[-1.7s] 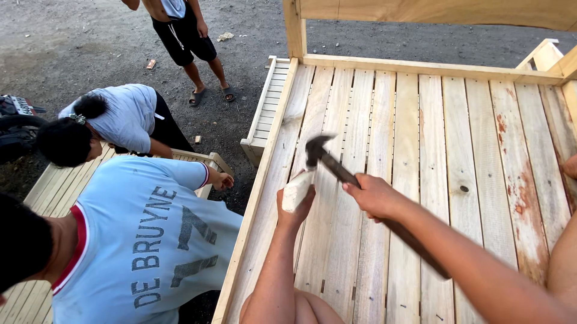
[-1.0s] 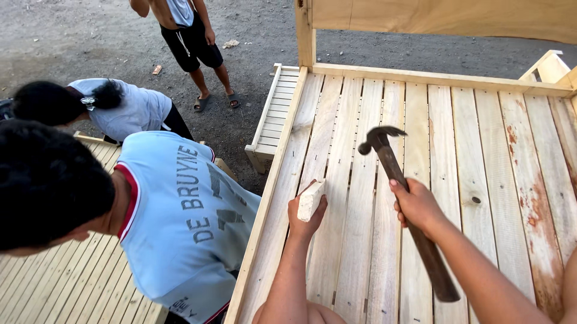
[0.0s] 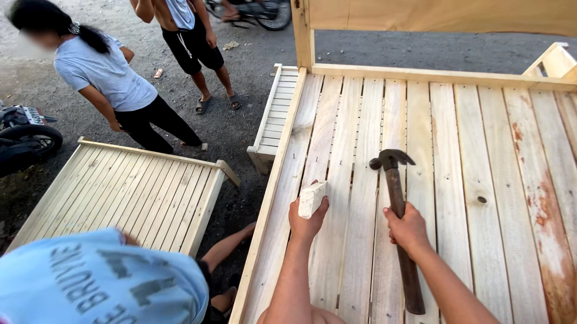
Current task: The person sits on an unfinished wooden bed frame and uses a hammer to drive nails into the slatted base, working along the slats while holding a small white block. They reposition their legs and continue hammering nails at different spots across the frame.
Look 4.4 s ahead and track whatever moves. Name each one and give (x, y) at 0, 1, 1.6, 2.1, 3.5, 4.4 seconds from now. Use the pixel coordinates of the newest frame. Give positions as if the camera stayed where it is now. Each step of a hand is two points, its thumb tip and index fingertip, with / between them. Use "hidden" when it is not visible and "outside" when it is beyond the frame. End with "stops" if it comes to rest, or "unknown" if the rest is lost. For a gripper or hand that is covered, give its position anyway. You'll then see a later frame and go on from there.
claw hammer with dark wooden handle: (398, 212) (370, 200) (366, 183) (371, 194) (377, 208) (329, 232)
white wooden wedge block: (312, 199) (314, 196) (314, 194) (315, 192) (276, 198) (298, 179)
left hand: (326, 198)/(317, 182) (328, 197)/(318, 180) (327, 194)/(318, 181) (328, 194)/(318, 177) (298, 184)/(287, 170) (300, 186)/(298, 175)
right hand: (384, 210)/(390, 214) (356, 194)/(369, 198) (353, 180)/(364, 189) (360, 179)/(374, 186) (366, 200)/(372, 212) (340, 254)/(346, 236)

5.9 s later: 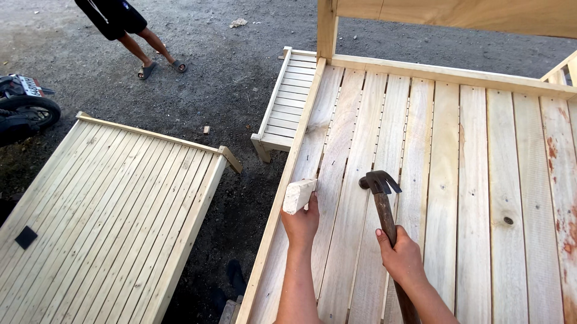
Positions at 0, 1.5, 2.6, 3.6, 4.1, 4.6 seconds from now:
claw hammer with dark wooden handle: (389, 230) (389, 231) (390, 233) (396, 178) (360, 201) (367, 209)
white wooden wedge block: (298, 194) (308, 208) (300, 189) (302, 183) (300, 181) (281, 191)
left hand: (314, 192)/(309, 184) (318, 201)/(311, 189) (314, 185)/(311, 178) (316, 181)/(311, 178) (315, 180)/(309, 178) (306, 186)/(296, 182)
right hand: (377, 231)/(386, 243) (379, 232)/(389, 237) (378, 235)/(387, 244) (381, 190)/(384, 198) (349, 182)/(361, 189) (355, 199)/(367, 210)

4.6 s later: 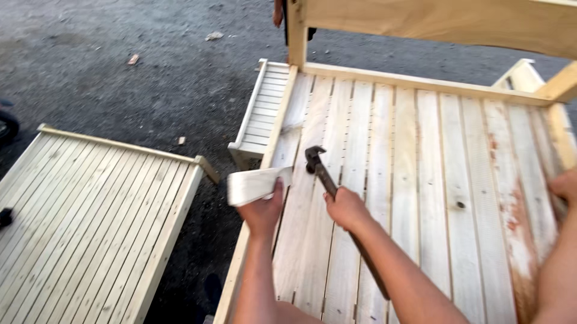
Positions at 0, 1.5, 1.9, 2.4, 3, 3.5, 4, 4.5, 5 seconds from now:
claw hammer with dark wooden handle: (337, 200) (346, 179) (333, 201) (363, 204) (368, 195) (362, 182) (323, 174) (321, 180) (317, 165)
white wooden wedge block: (257, 184) (270, 189) (250, 199) (274, 170) (280, 174) (276, 181) (277, 179) stops
left hand: (280, 178)/(271, 175) (288, 185)/(283, 191) (269, 188)/(262, 188) (291, 182)/(282, 184) stops
right hand: (326, 191)/(337, 201) (332, 176)/(342, 176) (324, 194)/(334, 195) (350, 200)/(354, 207) (358, 205)/(364, 203) (354, 191)/(364, 188) (310, 167)/(318, 171) stops

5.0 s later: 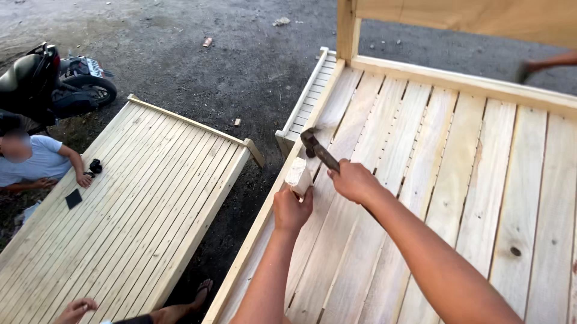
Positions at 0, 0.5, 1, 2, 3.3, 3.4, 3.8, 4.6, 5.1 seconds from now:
claw hammer with dark wooden handle: (341, 173) (349, 204) (414, 274) hidden hidden hidden hidden hidden hidden
white wooden wedge block: (298, 176) (293, 171) (289, 204) outside hidden hidden hidden hidden hidden
left hand: (311, 187)/(302, 189) (309, 186)/(299, 189) (309, 204)/(309, 188) unknown
right hand: (329, 173)/(341, 178) (336, 191)/(344, 196) (402, 256)/(401, 268) unknown

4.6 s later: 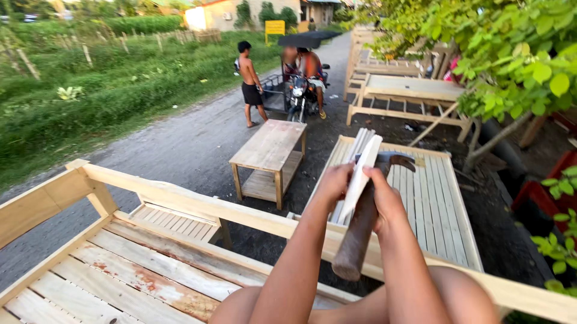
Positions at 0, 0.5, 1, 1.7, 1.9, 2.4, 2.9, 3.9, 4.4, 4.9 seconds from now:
claw hammer with dark wooden handle: (367, 212) (427, 261) outside outside outside outside outside outside hidden hidden
white wooden wedge block: (360, 177) (416, 225) outside outside outside outside outside outside hidden hidden
left hand: (351, 163)/(357, 176) (412, 196)/(419, 203) (513, 287)/(496, 271) outside/(557, 289) outside outside outside outside unknown
right hand: (369, 169)/(357, 177) (423, 219)/(411, 227) outside outside outside outside outside outside unknown

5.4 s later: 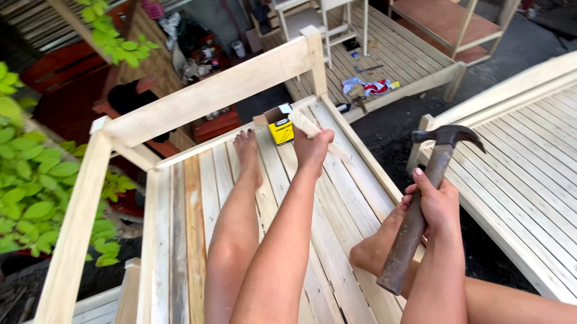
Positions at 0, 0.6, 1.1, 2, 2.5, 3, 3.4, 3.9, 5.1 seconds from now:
claw hammer with dark wooden handle: (424, 200) (389, 200) (328, 185) (361, 182) (397, 157) (390, 143) (384, 155) (371, 151) (375, 151)
white wooden wedge block: (316, 133) (324, 158) (333, 162) (338, 157) (344, 146) (347, 143) (347, 150) (348, 162) (346, 167)
left hand: (329, 133)/(314, 120) (336, 161)/(328, 150) (345, 165)/(336, 151) (354, 165)/(342, 154) (355, 153)/(348, 148) (357, 150)/(349, 147) (356, 158)/(347, 154) (361, 165)/(351, 161) (357, 169)/(346, 164)
right hand: (417, 169)/(416, 180) (372, 183)/(377, 188) (319, 196)/(333, 194) (343, 182)/(360, 185) (378, 139)/(386, 153) (368, 137)/(383, 149) (361, 151)/(379, 156) (356, 157)/(374, 160) (364, 147)/(380, 150)

